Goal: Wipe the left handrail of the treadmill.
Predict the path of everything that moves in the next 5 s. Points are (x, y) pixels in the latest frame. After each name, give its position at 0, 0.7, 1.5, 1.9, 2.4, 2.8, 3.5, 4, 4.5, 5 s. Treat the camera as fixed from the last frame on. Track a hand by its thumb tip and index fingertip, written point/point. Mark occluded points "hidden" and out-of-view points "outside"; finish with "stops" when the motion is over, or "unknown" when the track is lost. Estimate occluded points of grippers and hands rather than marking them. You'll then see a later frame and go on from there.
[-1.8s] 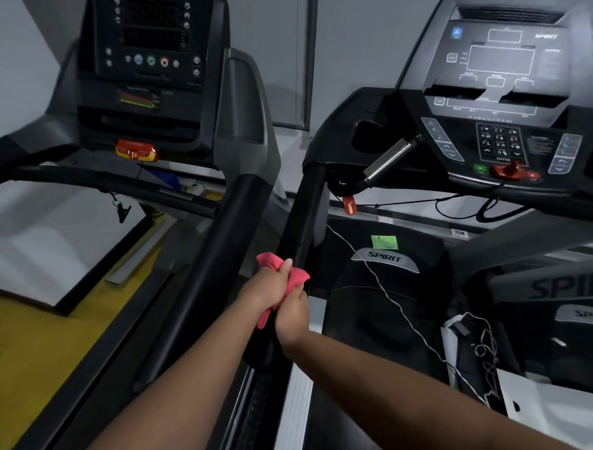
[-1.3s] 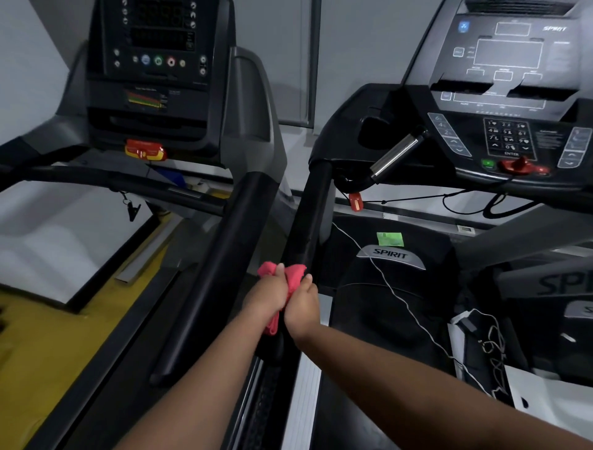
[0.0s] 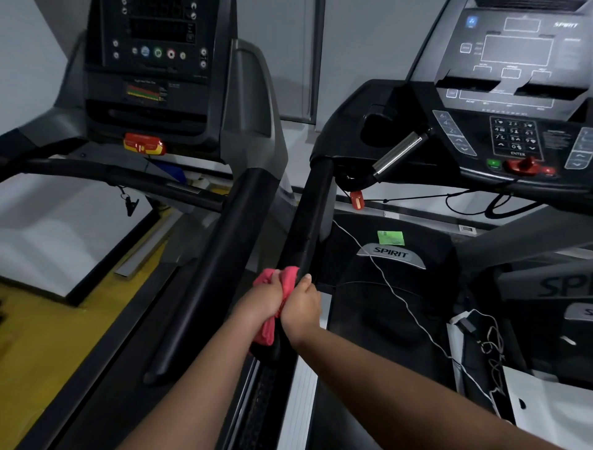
pink cleaning cloth: (278, 290) (291, 283) (305, 297) (303, 296) (305, 286) (306, 292) (307, 292) (291, 253) (337, 284) (292, 265)
left hand: (278, 268)/(275, 288) (286, 268)/(265, 277) (277, 261)/(280, 261) (280, 260)/(280, 277) (279, 260)/(273, 275) (278, 260)/(271, 273) (277, 259)/(273, 273) (269, 259)/(273, 275) (266, 252)/(281, 268) (260, 295)/(265, 301)
right hand: (311, 275)/(299, 282) (338, 275)/(331, 273) (295, 266)/(316, 252) (303, 263)/(321, 258) (313, 253)/(314, 257) (315, 260)/(309, 261) (312, 261)/(298, 263) (291, 246)/(287, 239) (286, 275)/(275, 256) (267, 278)/(261, 259)

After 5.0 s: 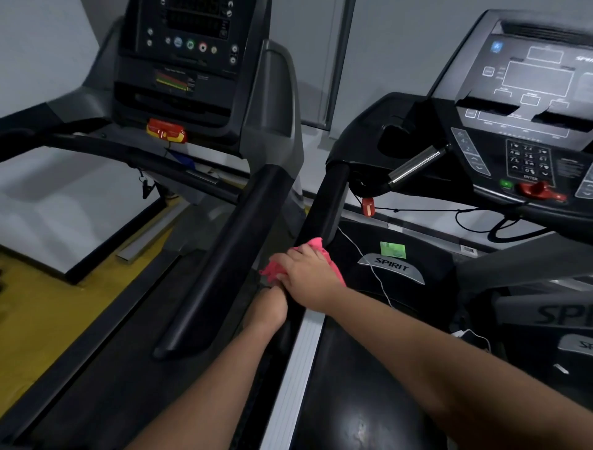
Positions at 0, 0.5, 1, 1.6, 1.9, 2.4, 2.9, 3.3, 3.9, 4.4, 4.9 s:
pink cleaning cloth: (304, 260) (312, 247) (300, 254) (315, 290) (311, 304) (310, 291) (324, 270) (301, 262) (312, 316) (316, 291) (313, 296)
left hand: (269, 287)/(272, 294) (268, 293)/(269, 297) (263, 291)/(267, 294) (260, 295)/(264, 295) (261, 290)/(271, 295) (265, 287)/(273, 294) (269, 287)/(277, 294) (265, 286)/(272, 292) (280, 276)/(277, 279) (302, 248)/(290, 258) (310, 247)/(290, 252)
right hand: (278, 270)/(274, 251) (271, 260)/(275, 257) (300, 267)/(295, 259) (317, 265)/(300, 267) (309, 267)/(294, 272) (317, 266)/(320, 267) (290, 257)/(291, 241) (298, 271)/(299, 264) (316, 272)/(297, 286) (325, 258)/(325, 251) (316, 258)/(296, 262)

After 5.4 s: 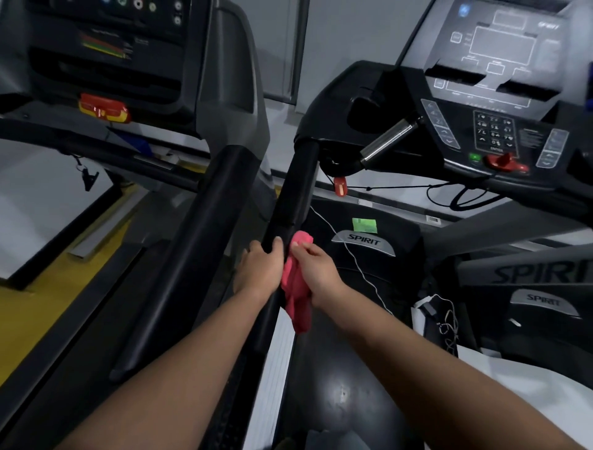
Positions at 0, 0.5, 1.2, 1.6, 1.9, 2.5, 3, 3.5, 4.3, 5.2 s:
pink cleaning cloth: (296, 280) (296, 281) (289, 305) (294, 278) (289, 238) (289, 230) (292, 222) (305, 232) (289, 290) (292, 262)
left hand: (275, 236)/(260, 244) (264, 239)/(262, 246) (264, 240)/(254, 242) (265, 240)/(259, 251) (265, 240)/(260, 250) (265, 239)/(260, 250) (264, 240)/(261, 253) (253, 261)/(254, 257) (256, 245)/(265, 256) (277, 239)/(288, 234)
right hand: (290, 245)/(290, 245) (302, 255)/(294, 255) (287, 256)/(271, 263) (292, 248)/(288, 250) (284, 224)/(283, 213) (284, 214)/(277, 207) (285, 207)/(277, 201) (273, 213)/(273, 213) (290, 247)/(268, 258) (281, 206)/(269, 224)

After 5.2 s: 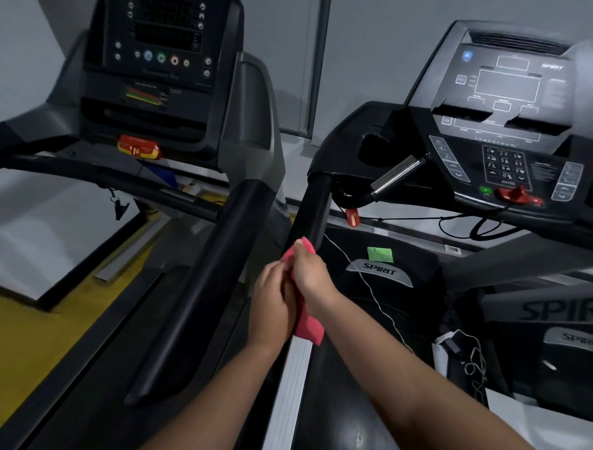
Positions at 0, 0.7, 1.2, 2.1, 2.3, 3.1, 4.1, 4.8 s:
pink cleaning cloth: (303, 292) (281, 272) (288, 256) (272, 275) (286, 264) (286, 267) (273, 283) (301, 253)
left hand: (288, 270)/(299, 264) (287, 250)/(292, 265) (288, 239)/(294, 256) (286, 260)/(293, 273) (285, 247)/(290, 266) (280, 252)/(290, 269) (277, 258)/(280, 279) (284, 238)/(290, 242)
right hand: (292, 238)/(281, 254) (308, 254)/(301, 258) (310, 250)/(318, 248) (310, 249)/(317, 248) (309, 249)/(317, 248) (312, 250)/(318, 248) (310, 251)/(315, 251) (306, 240)/(318, 234)

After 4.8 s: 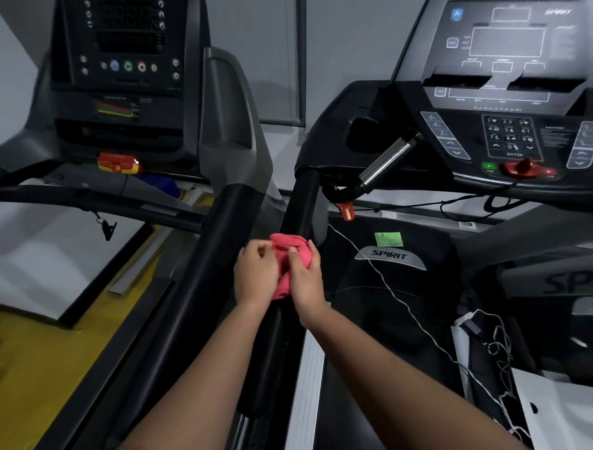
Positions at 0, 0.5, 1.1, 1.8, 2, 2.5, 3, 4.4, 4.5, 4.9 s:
pink cleaning cloth: (288, 260) (298, 258) (298, 258) (299, 254) (307, 267) (308, 264) (294, 248) (287, 249) (289, 246) (292, 244)
left hand: (267, 247)/(275, 249) (271, 252)/(272, 270) (273, 251)/(270, 268) (270, 253)/(266, 263) stops
right hand: (291, 247)/(305, 237) (292, 250)/(305, 246) (297, 250)/(294, 256) (295, 230)/(309, 235) (305, 244)/(293, 248) (306, 243)/(291, 247) (292, 239)/(294, 237) (287, 243)/(277, 244) (288, 236)/(276, 237) (289, 237)/(277, 238)

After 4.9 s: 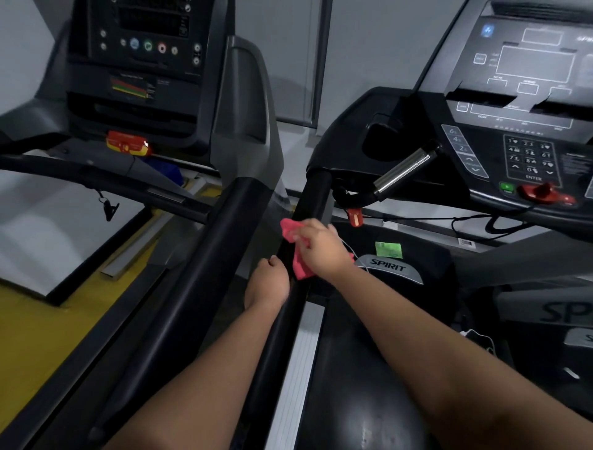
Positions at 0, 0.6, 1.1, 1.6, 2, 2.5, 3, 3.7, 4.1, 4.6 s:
pink cleaning cloth: (299, 245) (305, 245) (307, 270) (305, 271) (305, 285) (298, 251) (296, 250) (285, 244) (289, 243) (281, 233)
left hand: (269, 255)/(268, 264) (267, 261)/(271, 268) (266, 257)/(269, 263) (267, 258)/(270, 264) (265, 259)/(267, 262) (298, 248)/(291, 232) (297, 234)/(292, 242) (294, 226)/(299, 245) (287, 228)/(286, 248) (290, 227)/(298, 240)
right hand: (297, 238)/(284, 237) (288, 233)/(283, 233) (313, 254)/(309, 246) (310, 241)/(309, 244) (308, 259)/(292, 264) (320, 226)/(295, 228) (313, 269)/(300, 272) (310, 245)/(316, 244) stops

